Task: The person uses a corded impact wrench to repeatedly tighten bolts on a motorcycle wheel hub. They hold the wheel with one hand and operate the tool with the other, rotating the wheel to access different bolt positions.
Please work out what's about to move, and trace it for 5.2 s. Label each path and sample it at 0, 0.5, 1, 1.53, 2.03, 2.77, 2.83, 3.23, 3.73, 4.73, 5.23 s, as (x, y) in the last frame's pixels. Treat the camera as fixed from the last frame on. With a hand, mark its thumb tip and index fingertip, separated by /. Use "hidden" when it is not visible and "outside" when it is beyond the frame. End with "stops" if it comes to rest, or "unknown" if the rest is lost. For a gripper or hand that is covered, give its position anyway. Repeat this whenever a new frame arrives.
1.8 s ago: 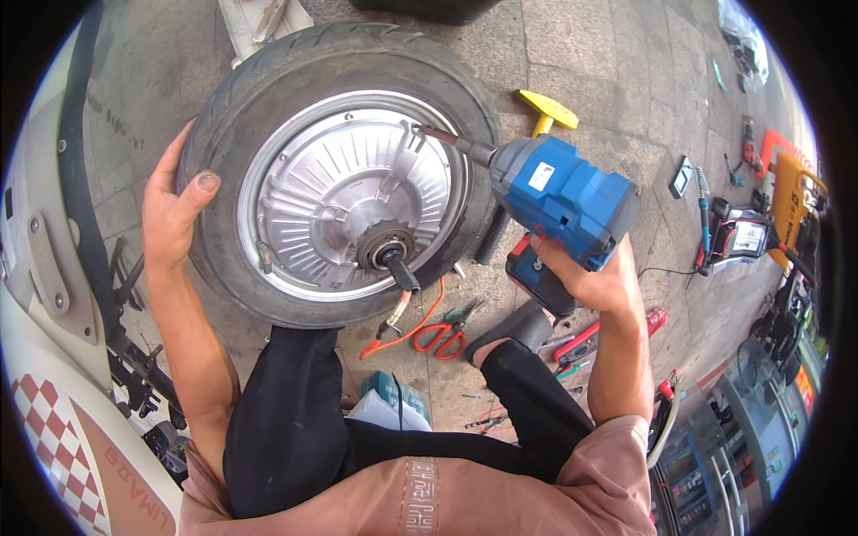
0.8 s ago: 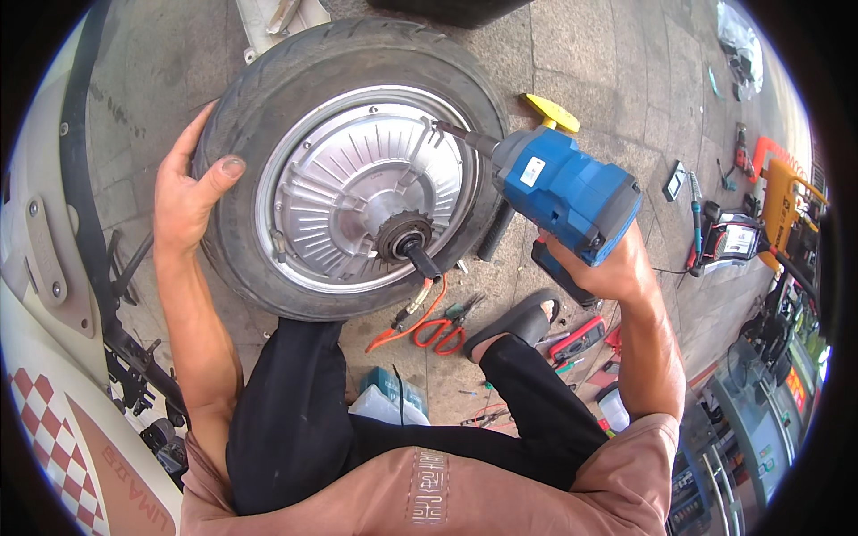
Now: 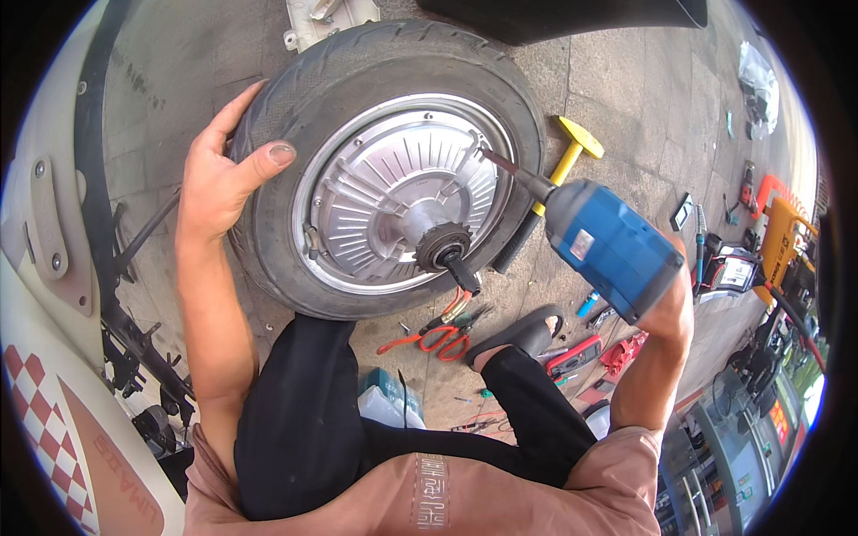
blue impact wrench: (607, 248) (585, 232) (582, 218) (545, 249) (535, 262) (493, 324) (493, 324) (513, 292) (456, 332) (483, 320) (471, 323)
motorcycle wheel with silver hub motor: (393, 176) (375, 183) (363, 188) (359, 190) (357, 191) (353, 195) (352, 196) (352, 195) (353, 195) (355, 195) (346, 197)
left hand: (292, 151)/(266, 88) (303, 144)/(279, 86) (314, 145)/(284, 83) (318, 142)/(285, 80) (317, 148)/(286, 81) (326, 140)/(292, 79) stops
right hand: (609, 276)/(611, 236) (560, 269)/(551, 262) (555, 260)/(554, 235) (544, 258)/(526, 172) (529, 277)/(522, 199) (495, 330)/(475, 246) (495, 329)/(475, 245) (499, 315)/(490, 236) (496, 306)/(443, 239) (487, 323)/(463, 239) (484, 320)/(446, 238)

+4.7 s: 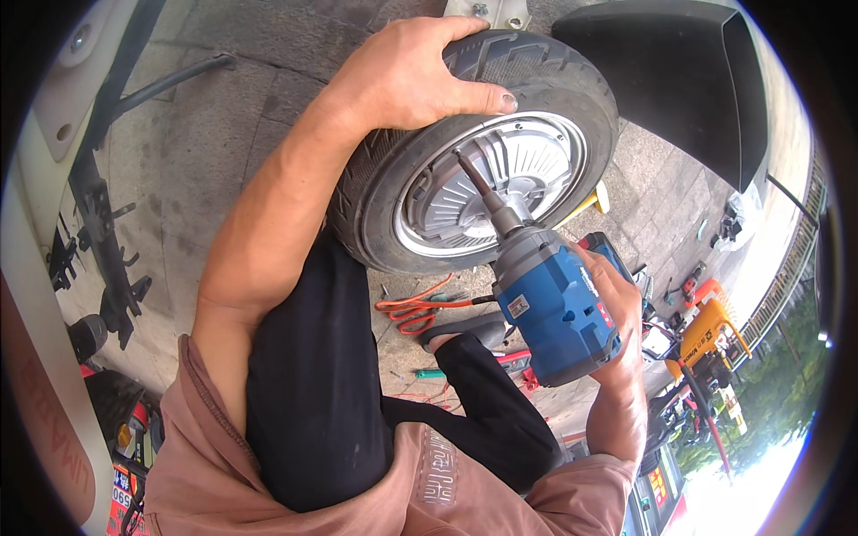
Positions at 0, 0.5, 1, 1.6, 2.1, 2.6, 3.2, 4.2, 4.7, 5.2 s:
blue impact wrench: (555, 304) (552, 304) (591, 386) (539, 337) (506, 319) (506, 316) (496, 331) (499, 331) (498, 331) (529, 334)
motorcycle wheel with silver hub motor: (479, 161) (480, 160) (485, 161) (471, 155) (432, 131) (433, 134) (432, 136) (426, 138) (423, 135) (432, 138)
left hand: (506, 109)/(474, 27) (514, 107)/(482, 22) (514, 102)/(487, 30) (473, 51)/outside (441, 7)/outside (438, 12)/outside (436, 13)/outside (429, 12)/outside (422, 11)/outside (425, 18)/outside
right hand: (553, 307)/(565, 240) (556, 304)/(562, 236) (593, 350)/(608, 311) (519, 350)/(527, 342) (491, 341)/(505, 317) (496, 335)/(504, 320) (507, 335)/(522, 300) (499, 336)/(521, 299) (501, 336)/(523, 296) (521, 345)/(546, 307)

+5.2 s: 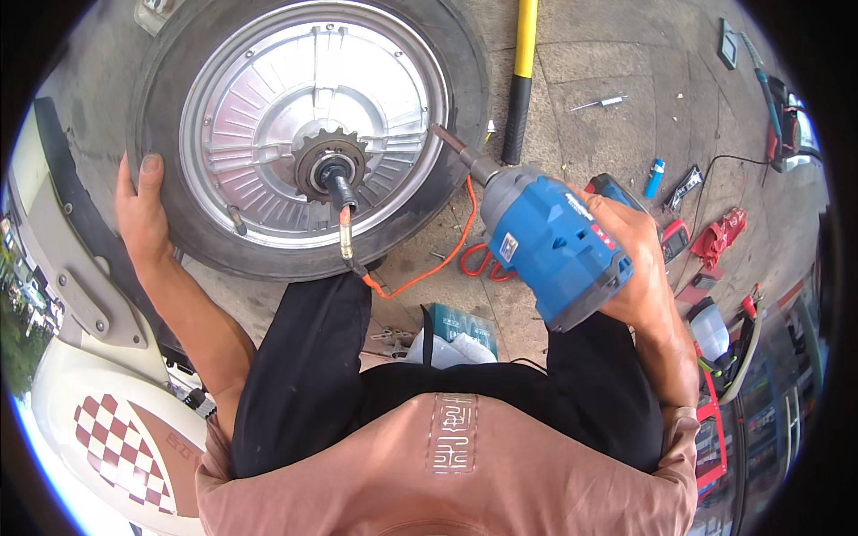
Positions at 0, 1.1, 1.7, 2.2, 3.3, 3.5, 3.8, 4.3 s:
blue impact wrench: (554, 245) (560, 149) (571, 109) (562, 99) (591, 50) (559, 44) (521, 26) (460, 24)
motorcycle wheel with silver hub motor: (314, 123) (314, 122) (314, 121) (313, 122) (299, 118) (291, 120) (276, 126) (265, 134)
left hand: (152, 152)/(138, 147) (157, 155)/(146, 144) (162, 155)/(146, 143) (163, 150)/(149, 138) (176, 147)/(154, 131) (180, 146)/(156, 129) (182, 145)/(160, 123) (181, 144)/(165, 117)
right hand: (554, 268)/(557, 187) (547, 185)/(553, 157) (574, 152)/(572, 110) (577, 138)/(550, 69) (573, 129)/(572, 75) (538, 109)/(525, 54) (518, 110)/(500, 38) (481, 84)/(439, 18)

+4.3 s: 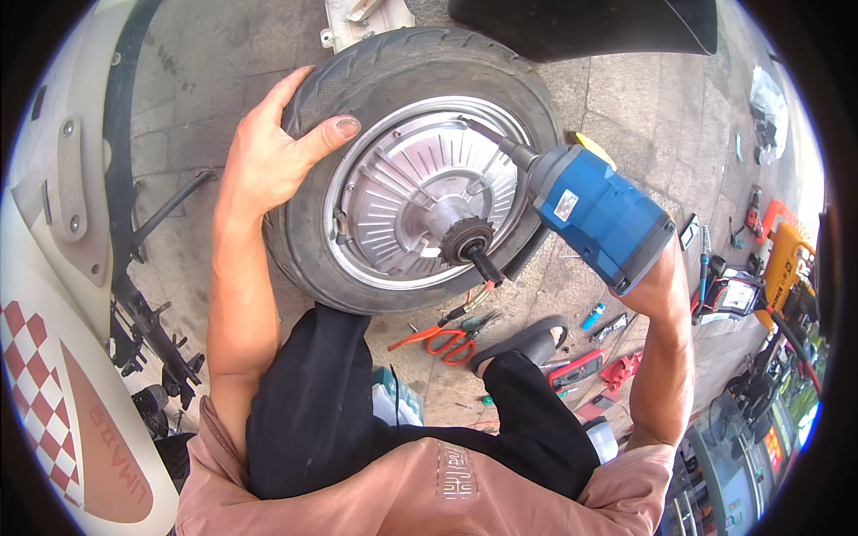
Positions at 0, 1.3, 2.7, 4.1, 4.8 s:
blue impact wrench: (598, 217) (597, 222) (539, 337) (542, 289) (528, 306)
motorcycle wheel with silver hub motor: (417, 177) (411, 178) (419, 175) (398, 183) (395, 184)
left hand: (359, 127)/(314, 75) (364, 136)/(311, 75) (404, 41)/(362, 49) (383, 57)/(357, 57) (382, 61)/(354, 58)
right hand: (587, 249)/(592, 208) (585, 255)/(589, 220) (494, 367)/(499, 351) (494, 334)/(501, 309) (503, 339)/(500, 303)

